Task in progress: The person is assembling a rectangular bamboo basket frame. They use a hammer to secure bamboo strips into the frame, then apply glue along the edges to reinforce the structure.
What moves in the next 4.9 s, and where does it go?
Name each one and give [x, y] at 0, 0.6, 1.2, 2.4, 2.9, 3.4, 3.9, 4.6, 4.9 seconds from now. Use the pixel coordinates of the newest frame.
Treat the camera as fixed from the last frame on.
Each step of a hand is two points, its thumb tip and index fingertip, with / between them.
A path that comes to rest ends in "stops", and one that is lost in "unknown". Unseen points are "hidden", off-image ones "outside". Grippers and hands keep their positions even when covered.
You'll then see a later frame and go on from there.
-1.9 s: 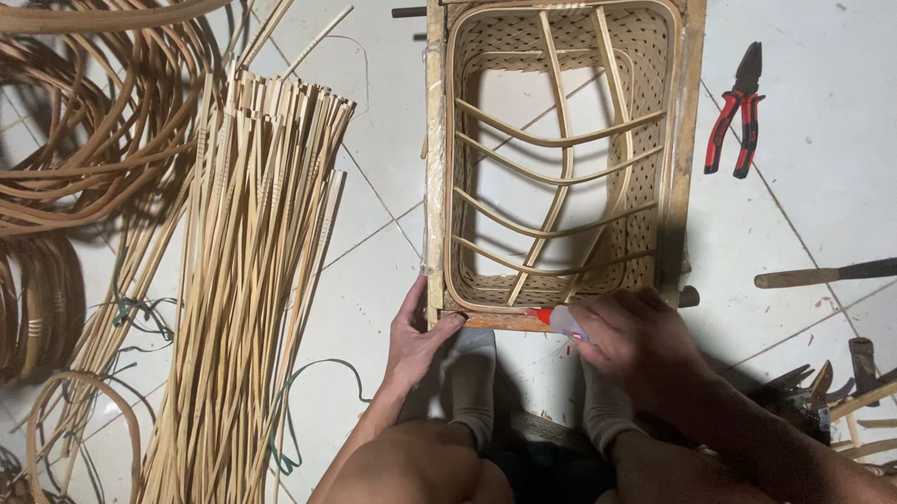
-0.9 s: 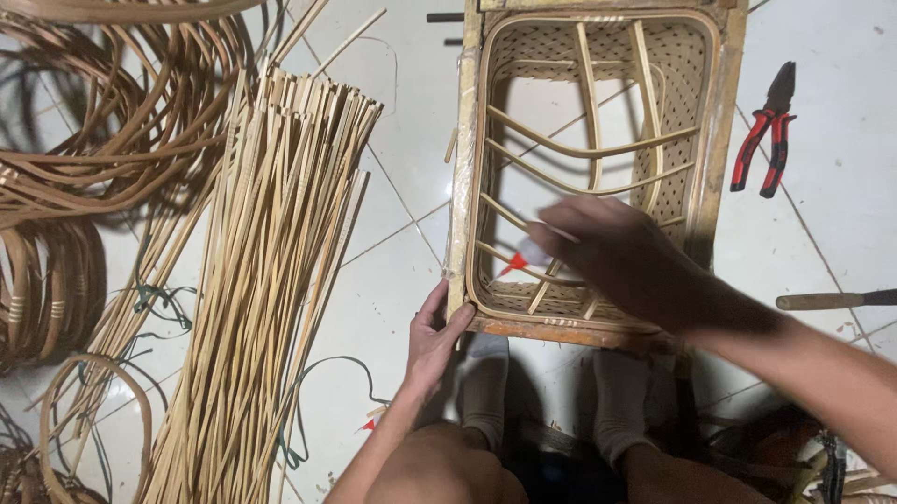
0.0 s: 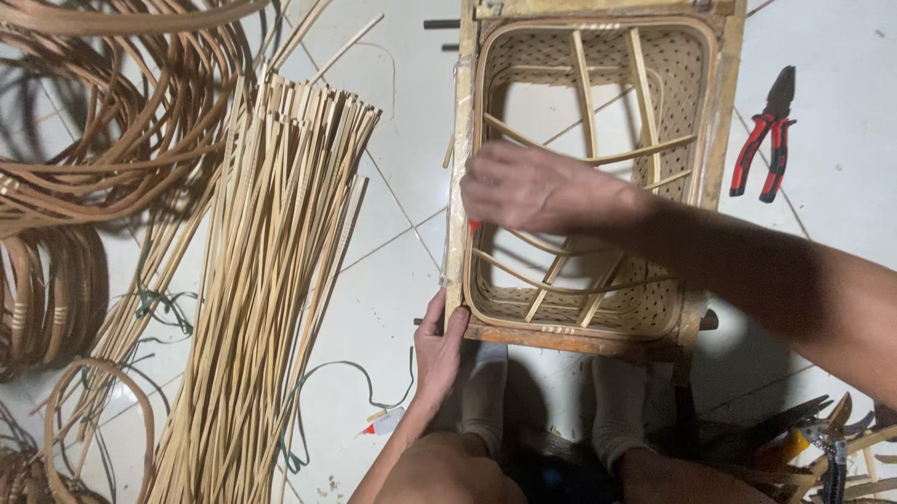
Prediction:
small glue bottle with red nozzle: [478, 217] [487, 186] [501, 78] outside outside outside outside outside outside
left hand: [463, 310]/[449, 286] [464, 311]/[453, 287] [466, 308]/[453, 285] [464, 300]/[454, 280] [461, 299]/[449, 277] [463, 298]/[451, 277] [461, 298]/[450, 275] [454, 294]/[442, 274] [451, 292]/[440, 272]
right hand: [500, 162]/[467, 149] [526, 164]/[480, 151] [544, 57]/[489, 46] outside [598, 8]/outside [591, 5]/outside [630, 7]/outside outside outside

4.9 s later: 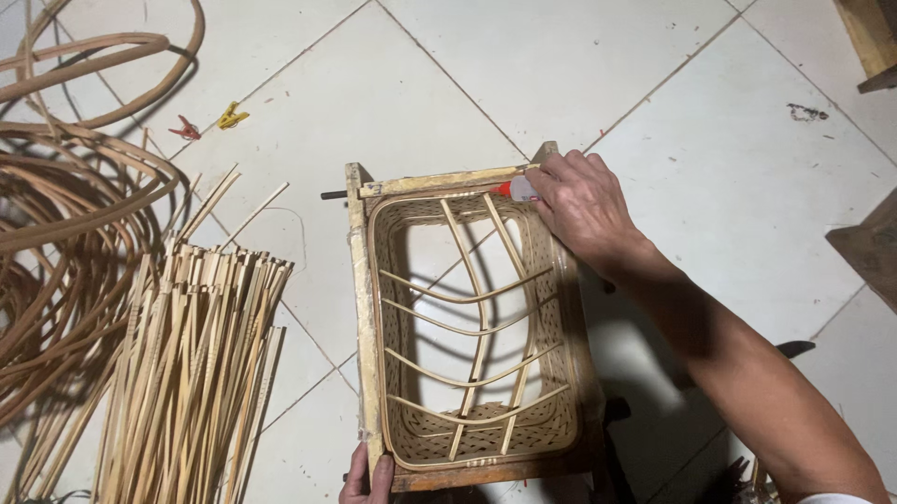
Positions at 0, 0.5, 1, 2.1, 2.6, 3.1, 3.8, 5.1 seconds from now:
small glue bottle with red nozzle: [523, 188] [585, 226] [570, 262] [568, 300] [577, 346] [576, 382] [580, 403] [610, 465]
left hand: [385, 458]/[373, 436] [379, 448]/[370, 425] [368, 444]/[361, 422] [369, 433]/[365, 414] [375, 430]/[373, 411] [377, 432]/[372, 412] [380, 437]/[375, 414] [418, 456]/[395, 419]
right hand: [538, 202]/[531, 175] [581, 243]/[586, 232] [576, 259]/[568, 279] [570, 300]/[564, 317] [580, 346]/[574, 362] [578, 386]/[576, 399] [581, 408]/[583, 426] [625, 494]/[617, 451]

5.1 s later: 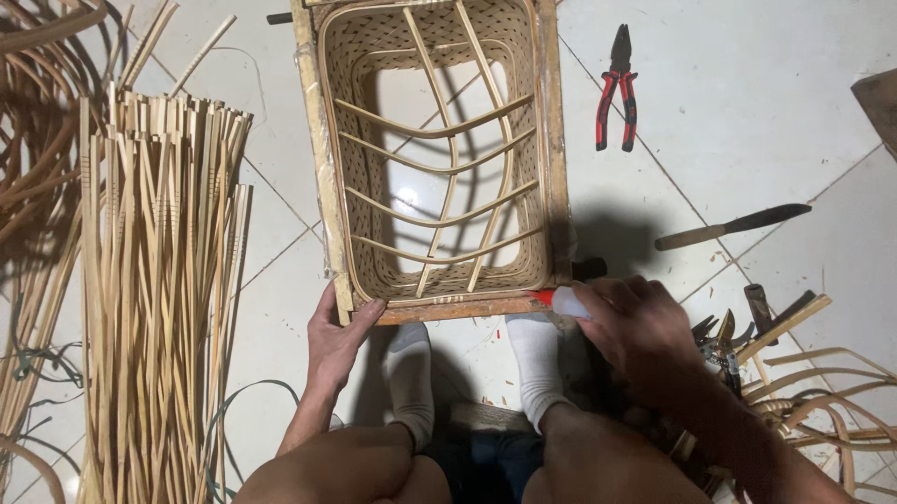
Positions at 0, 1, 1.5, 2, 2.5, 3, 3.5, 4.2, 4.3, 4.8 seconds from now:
small glue bottle with red nozzle: [568, 301] [507, 308] [484, 306] [462, 308] [362, 245] [345, 219] [341, 155] [329, 66] [330, 50] outside
left hand: [379, 304]/[356, 273] [376, 316]/[356, 283] [377, 319]/[355, 285] [372, 319]/[353, 284] [362, 316]/[349, 295] [363, 318]/[353, 294] [365, 318]/[358, 292] stops
right hand: [580, 328]/[575, 287] [528, 333]/[515, 295] [502, 328]/[490, 297] [479, 328]/[468, 293] [391, 236]/[354, 225] [368, 209]/[333, 193] [368, 144]/[328, 124] [366, 32]/[309, 30] [359, 22]/[311, 19] [434, 5]/outside

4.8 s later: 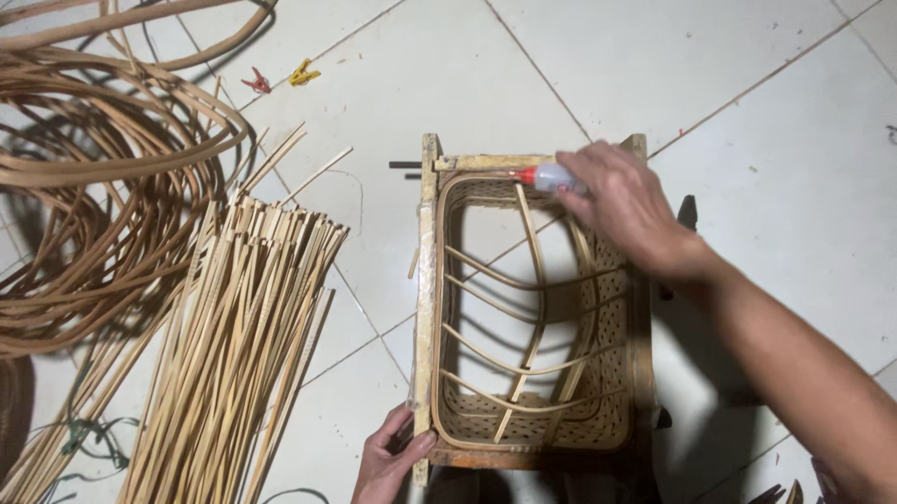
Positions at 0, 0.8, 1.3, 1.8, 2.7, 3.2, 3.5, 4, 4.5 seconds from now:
small glue bottle with red nozzle: [552, 176] [572, 172] [612, 175] [655, 276] [644, 316] [633, 352] [628, 385] [621, 397] [677, 371]
left hand: [430, 435]/[424, 400] [422, 432]/[416, 394] [419, 425]/[412, 394] [410, 412]/[405, 384] [401, 405]/[399, 380] [404, 404]/[401, 376] [406, 406]/[404, 381] [406, 398]/[403, 372] [380, 334]/[383, 327]
right hand: [558, 187]/[557, 155] [579, 187]/[579, 156] [623, 189]/[626, 158] [661, 282]/[643, 287] [649, 315]/[644, 336] [641, 356]/[631, 370] [634, 392]/[627, 402] [622, 400]/[615, 413] [672, 379]/[676, 394]

